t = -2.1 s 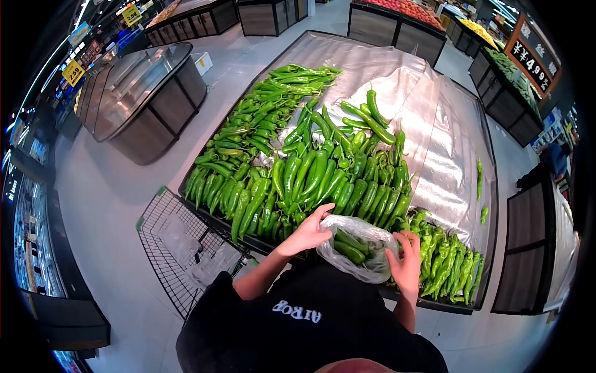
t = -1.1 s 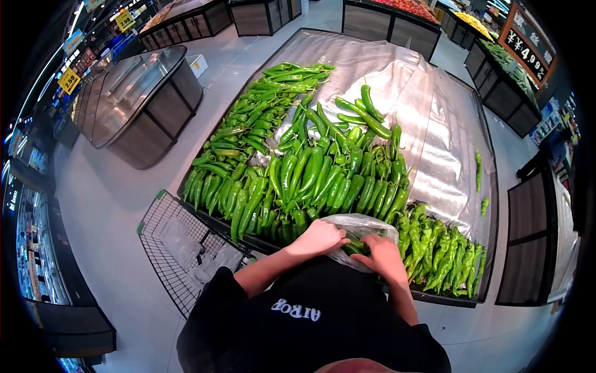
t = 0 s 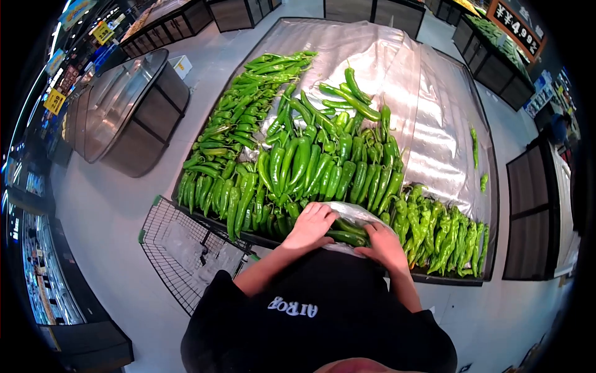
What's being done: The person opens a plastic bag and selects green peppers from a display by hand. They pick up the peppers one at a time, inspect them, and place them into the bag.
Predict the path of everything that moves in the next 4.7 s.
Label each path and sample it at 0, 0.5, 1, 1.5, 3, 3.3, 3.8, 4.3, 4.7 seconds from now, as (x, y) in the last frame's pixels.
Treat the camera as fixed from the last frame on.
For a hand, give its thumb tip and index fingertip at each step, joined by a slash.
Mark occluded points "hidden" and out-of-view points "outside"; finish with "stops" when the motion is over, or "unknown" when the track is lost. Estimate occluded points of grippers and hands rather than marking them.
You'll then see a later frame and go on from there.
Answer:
green pepper: (382, 187) (382, 187) (394, 174) (358, 207) (349, 226) (342, 226) hidden hidden hidden
left hand: (330, 239)/(338, 215) (337, 234)/(335, 217) (338, 227)/(335, 218) (339, 214)/(340, 199) (323, 211)/(315, 195) (326, 212)/(322, 209) (325, 212)/(323, 209) (344, 234)/(345, 228) (340, 229)/(342, 224)
right hand: (358, 251)/(366, 226) (383, 194)/(389, 187) (387, 177)/(395, 169) (382, 218)/(388, 202) (361, 232)/(361, 223) (355, 235)/(353, 227) (352, 213)/(351, 211) (354, 172)/(369, 162) (364, 180)/(376, 171)

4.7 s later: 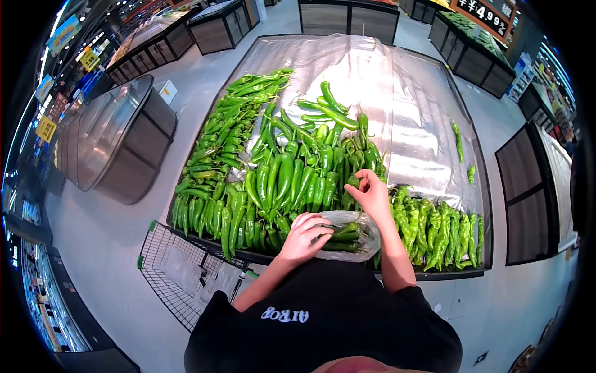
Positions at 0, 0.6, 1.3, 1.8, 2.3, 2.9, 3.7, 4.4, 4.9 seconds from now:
green pepper: (353, 185) (347, 217) (351, 230) (340, 231) (338, 226) (336, 226) hidden hidden hidden
green pepper: (352, 189) (352, 189) (352, 189) (352, 189) (352, 189) (349, 185) (333, 220) (344, 227) (335, 225)
left hand: (328, 237)/(330, 232) (322, 220)/(322, 205) (324, 226)/(316, 228) (314, 227)/(314, 224) (316, 226)/(316, 220) (314, 222)/(310, 210) (326, 230)/(324, 210) (315, 227)/(307, 206) (311, 219)/(304, 204)
right hand: (347, 187)/(357, 178) (368, 226)/(374, 208) (377, 225)/(373, 223) (352, 234)/(353, 227) (361, 203)/(364, 199) (363, 184)/(367, 185) (357, 226)/(359, 211) (362, 229)/(364, 221) (351, 219)/(356, 217)

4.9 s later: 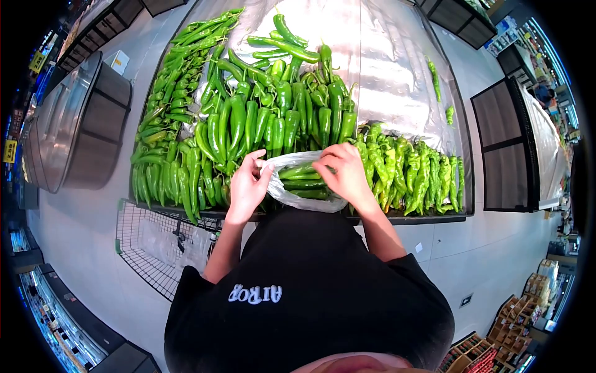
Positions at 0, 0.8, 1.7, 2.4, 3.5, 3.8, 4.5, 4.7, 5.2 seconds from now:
green pepper: (324, 126) (321, 143) (317, 167) (304, 172) (302, 170) (302, 170) hidden hidden hidden
green pepper: (347, 128) (347, 128) (347, 128) (347, 128) (347, 128) (345, 124) (312, 153) (306, 160) (326, 171)
left hand: (272, 167)/(262, 151) (279, 174)/(272, 155) (283, 180)/(287, 169) (270, 177)/(266, 152) (272, 168)/(262, 152) (271, 173)/(260, 154) (294, 187)/(281, 150) (285, 180)/(278, 155) (277, 168)/(273, 156)
right hand: (318, 163)/(323, 160) (331, 148)/(340, 123) (340, 170)/(338, 153) (330, 177)/(332, 171) (347, 132)/(353, 125) (340, 119)/(352, 111) (359, 144)/(361, 137) (352, 151)/(351, 146) (370, 152)/(361, 153)

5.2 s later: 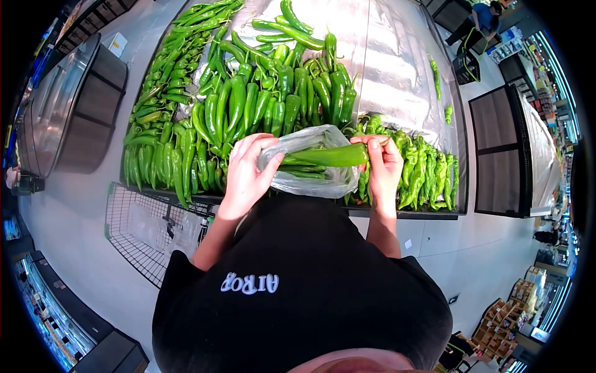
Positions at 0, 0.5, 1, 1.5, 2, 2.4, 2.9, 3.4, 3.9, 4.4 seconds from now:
green pepper: (328, 156) (322, 162) (306, 166) (303, 165) (302, 164) (307, 162) (309, 162) hidden hidden hidden
long green pepper: (336, 96) (336, 96) (336, 96) (336, 96) (349, 76) (343, 130) (336, 136) (350, 149) (311, 161) (314, 159)
left hand: (277, 151)/(274, 138) (270, 156)/(264, 132) (269, 152)/(267, 139) (274, 159)/(274, 148) (269, 157)/(268, 145) (290, 157)/(286, 128) (284, 159)/(282, 138) (284, 155)/(279, 150) (270, 147)/(263, 121) (274, 152)/(276, 141)
right hand: (372, 140)/(364, 140) (356, 145)/(338, 149) (337, 160)/(350, 163) (328, 98)/(348, 88) (343, 92)/(351, 86) (367, 136)/(361, 114) (363, 146)/(367, 120) (389, 147)/(391, 126) (333, 157)/(321, 147) (360, 145)/(360, 143)

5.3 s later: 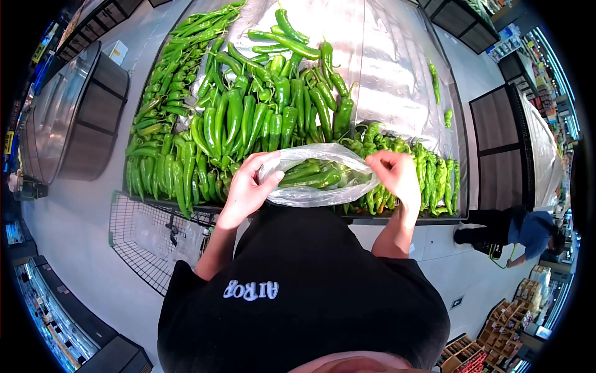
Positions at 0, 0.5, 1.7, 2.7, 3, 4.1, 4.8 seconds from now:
long green pepper: (321, 110) (321, 110) (330, 160) (352, 162) (305, 182) (300, 177) (297, 178)
left hand: (280, 174)/(279, 155) (271, 172)/(270, 156) (286, 180)/(285, 157) (280, 178)/(268, 150) (275, 164)/(271, 142) (271, 167)/(267, 145) (280, 169)/(269, 141)
right hand: (369, 161)/(372, 162) (325, 109)/(332, 106) (359, 171)/(358, 135) (409, 158)/(406, 147) (343, 177)/(332, 166) (368, 162)/(360, 134) (311, 112)/(318, 103)

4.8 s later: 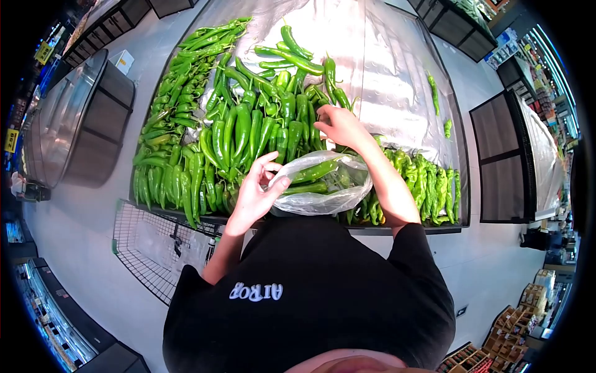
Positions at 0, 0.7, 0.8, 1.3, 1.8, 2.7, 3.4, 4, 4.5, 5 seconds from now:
green pepper: (323, 104) (337, 116) (337, 137) (322, 166) (341, 171) (317, 171) (315, 171) hidden hidden hidden
green pepper: hidden (329, 110) (329, 110) (329, 110) (329, 110) (329, 110) (327, 99) (318, 173) (328, 170) (304, 184)
left hand: (287, 180)/(277, 154) (279, 179)/(273, 158) (284, 181)/(276, 156) (284, 179)/(283, 164) (289, 185)/(275, 153) (288, 185)/(280, 162) (274, 180)/(268, 158) (292, 187)/(288, 162) (287, 183)/(280, 158) (277, 180)/(265, 151)
right hand: (316, 126)/(323, 118) (342, 115)/(348, 92) (345, 137)/(348, 114) (340, 178)/(342, 154) (357, 168)/(363, 157) (336, 128)/(340, 122) (326, 106)/(333, 87) (330, 182)/(325, 157) (338, 172)/(346, 160) (325, 180)/(323, 169)

